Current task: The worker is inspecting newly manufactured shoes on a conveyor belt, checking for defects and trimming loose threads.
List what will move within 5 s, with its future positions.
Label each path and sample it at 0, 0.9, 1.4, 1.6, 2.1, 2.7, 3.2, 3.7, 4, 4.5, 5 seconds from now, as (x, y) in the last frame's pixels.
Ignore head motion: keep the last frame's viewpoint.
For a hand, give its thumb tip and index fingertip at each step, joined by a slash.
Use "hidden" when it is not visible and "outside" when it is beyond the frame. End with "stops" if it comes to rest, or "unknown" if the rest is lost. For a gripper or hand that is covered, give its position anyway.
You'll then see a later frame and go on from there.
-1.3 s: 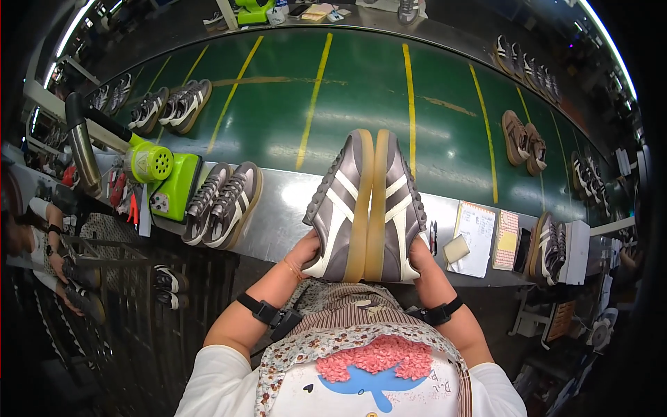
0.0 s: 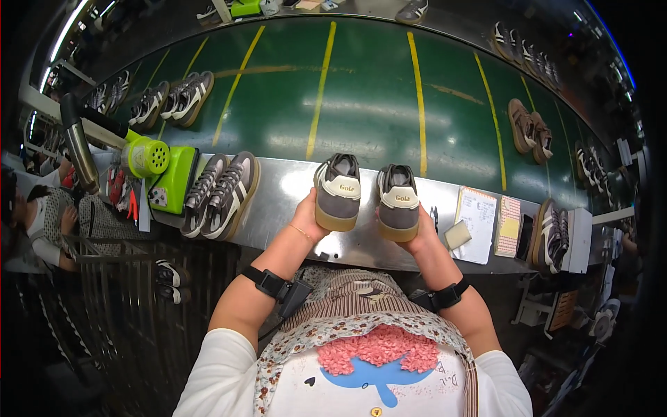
grey striped sneaker with gum sole: (338, 192) (332, 194) (334, 199) (333, 197) (340, 197) (351, 198) (349, 232) (352, 238) (356, 237) (357, 189) (358, 192)
left hand: (316, 188)/(338, 187) (311, 188)/(328, 189) (315, 196)/(327, 190) (314, 194)/(326, 190) (312, 197)/(332, 205) (353, 229)/(353, 203) (348, 201)/(358, 184) (355, 201)/(362, 192) (360, 199)/(366, 191) (354, 215)/(358, 211) (358, 219)/(360, 216)
right hand: (413, 199)/(393, 198) (428, 200)/(411, 198) (422, 202)/(413, 194) (423, 202)/(413, 195) (422, 203)/(405, 202) (358, 262)/(359, 241) (353, 269)/(365, 254) (362, 264)/(367, 252) (369, 259)/(377, 252) (344, 260)/(349, 249) (358, 244)/(362, 234)

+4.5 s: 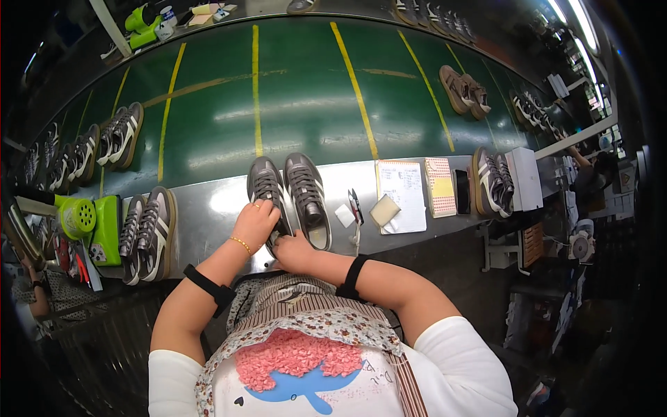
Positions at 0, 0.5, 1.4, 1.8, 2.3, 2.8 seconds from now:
beige rubber cleaning block: (385, 211) (385, 211) (424, 206) (396, 216) (390, 225) (396, 225)
right hand: (276, 268)/(278, 255) (282, 250)/(284, 238) (429, 211)/(424, 209) (407, 212)/(406, 213) (399, 216)/(406, 211) (279, 264)/(272, 249)

